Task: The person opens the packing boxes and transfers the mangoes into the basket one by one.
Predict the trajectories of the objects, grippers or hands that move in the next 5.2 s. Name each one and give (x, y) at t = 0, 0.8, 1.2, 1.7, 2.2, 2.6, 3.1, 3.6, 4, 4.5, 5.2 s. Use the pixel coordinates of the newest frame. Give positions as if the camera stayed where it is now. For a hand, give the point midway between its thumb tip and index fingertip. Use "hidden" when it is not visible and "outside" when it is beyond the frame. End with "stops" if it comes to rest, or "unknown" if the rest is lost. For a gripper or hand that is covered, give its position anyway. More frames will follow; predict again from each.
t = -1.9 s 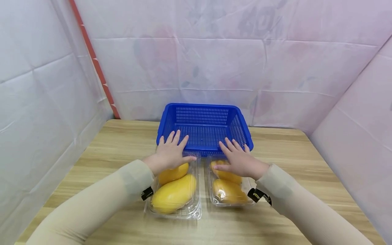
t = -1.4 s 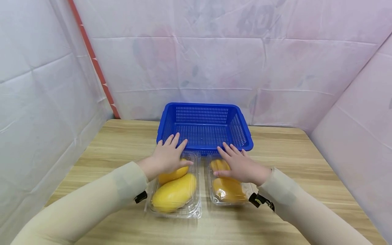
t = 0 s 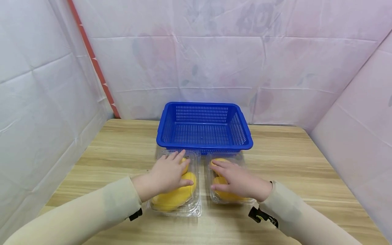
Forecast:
left hand: (198, 173) (201, 181) (204, 185) (205, 190) (206, 201) (206, 207) (203, 212) (209, 214) (208, 214) (209, 214) (207, 216)
right hand: (216, 178) (212, 183) (213, 191) (215, 200) (216, 227) (210, 227) (207, 222) stops

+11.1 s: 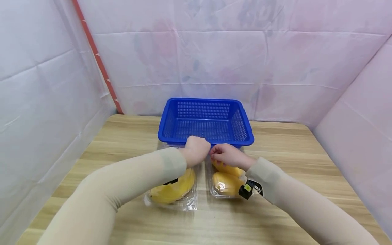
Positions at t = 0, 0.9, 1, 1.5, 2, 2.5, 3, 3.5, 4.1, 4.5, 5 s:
right hand: (218, 159) (207, 155) (205, 157) (202, 156) (203, 157) (206, 161) (206, 161) (205, 160) (205, 157) (204, 156) (208, 159)

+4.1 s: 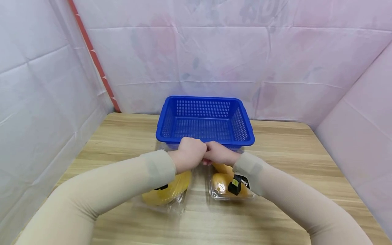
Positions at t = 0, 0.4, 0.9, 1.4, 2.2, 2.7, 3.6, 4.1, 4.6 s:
clear plastic clamshell box: (169, 181) (169, 181) (168, 180) (168, 180) (163, 182) (155, 178) stops
left hand: (204, 156) (204, 157) (201, 152) (194, 149) (162, 136) (128, 137) (115, 148) (116, 152) (115, 153)
right hand: (204, 158) (203, 157) (208, 160) (211, 164) (211, 163) (213, 161) (211, 159) (213, 159) (246, 145)

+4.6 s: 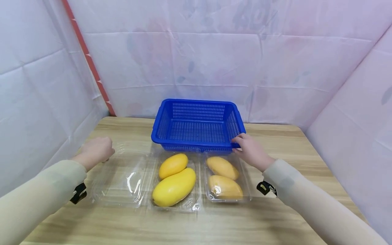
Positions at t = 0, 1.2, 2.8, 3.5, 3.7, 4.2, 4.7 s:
left hand: (111, 155) (112, 161) (137, 157) (179, 175) (184, 176) (181, 169) (181, 165)
right hand: (239, 147) (245, 137) stops

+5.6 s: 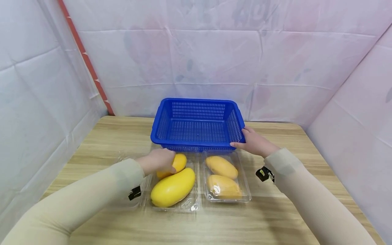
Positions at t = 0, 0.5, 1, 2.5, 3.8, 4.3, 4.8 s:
small orange-yellow mango: (172, 165) (173, 164) (173, 161) (171, 159) (171, 151) (170, 141) (170, 135)
left hand: (179, 169) (181, 163) (181, 162) (179, 161) (181, 151) (179, 140) (179, 133)

